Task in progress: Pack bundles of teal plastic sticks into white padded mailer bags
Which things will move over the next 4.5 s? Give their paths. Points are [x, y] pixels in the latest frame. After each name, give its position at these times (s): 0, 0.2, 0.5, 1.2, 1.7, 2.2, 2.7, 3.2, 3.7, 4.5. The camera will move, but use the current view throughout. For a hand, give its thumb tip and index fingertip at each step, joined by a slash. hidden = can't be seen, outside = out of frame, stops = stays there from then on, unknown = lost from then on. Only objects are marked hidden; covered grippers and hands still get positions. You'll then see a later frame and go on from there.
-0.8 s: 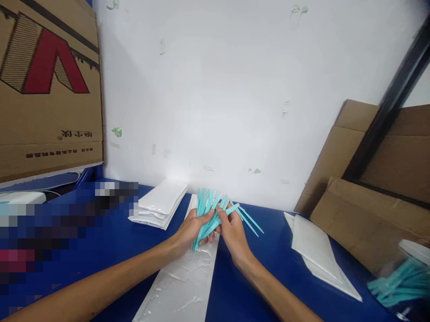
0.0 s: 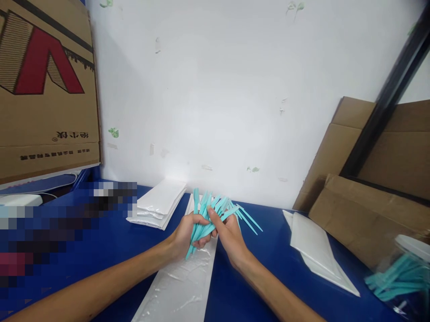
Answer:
bundle of teal plastic sticks: [207, 222] [207, 222] [207, 223] [209, 225] [217, 220] [278, 196] [266, 197] [249, 198] [241, 207] [239, 209]
white padded mailer bag: [181, 282] [181, 282] [181, 282] [181, 282] [181, 282] [181, 282] [192, 266] [191, 252] [189, 249] [191, 253]
single teal plastic stick: hidden hidden hidden hidden [195, 210] [235, 223] hidden hidden hidden hidden
left hand: [208, 221]/[213, 234] [207, 223]/[212, 235] [204, 226]/[212, 235] [204, 237]/[212, 243] [208, 226]/[226, 219] [247, 217]/[241, 216] [230, 241]/[210, 211] [213, 236]/[214, 203] [211, 232]/[218, 200] [213, 239]/[227, 205]
right hand: [208, 207]/[212, 230] [208, 208]/[212, 229] [207, 208]/[212, 227] [204, 214]/[207, 227] [222, 196]/[210, 206] [277, 178]/[274, 186] [256, 183]/[263, 199] [240, 193]/[251, 205] [242, 210]/[244, 212] [245, 211]/[244, 210]

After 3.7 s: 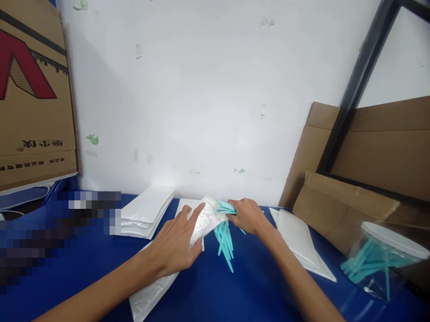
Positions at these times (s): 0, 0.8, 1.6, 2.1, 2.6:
bundle of teal plastic sticks: [228, 209] [227, 211] [221, 218] hidden hidden
white padded mailer bag: [172, 258] [173, 261] [166, 265] [159, 272] [160, 273]
left hand: [198, 237]/[204, 204] [200, 244]/[213, 208] [205, 243]/[203, 204] [205, 241]/[201, 228] [208, 237]/[203, 232]
right hand: [229, 212]/[231, 214] [232, 212]/[231, 212] [228, 216]/[221, 217] [222, 223]/[216, 224] [221, 217]/[205, 214]

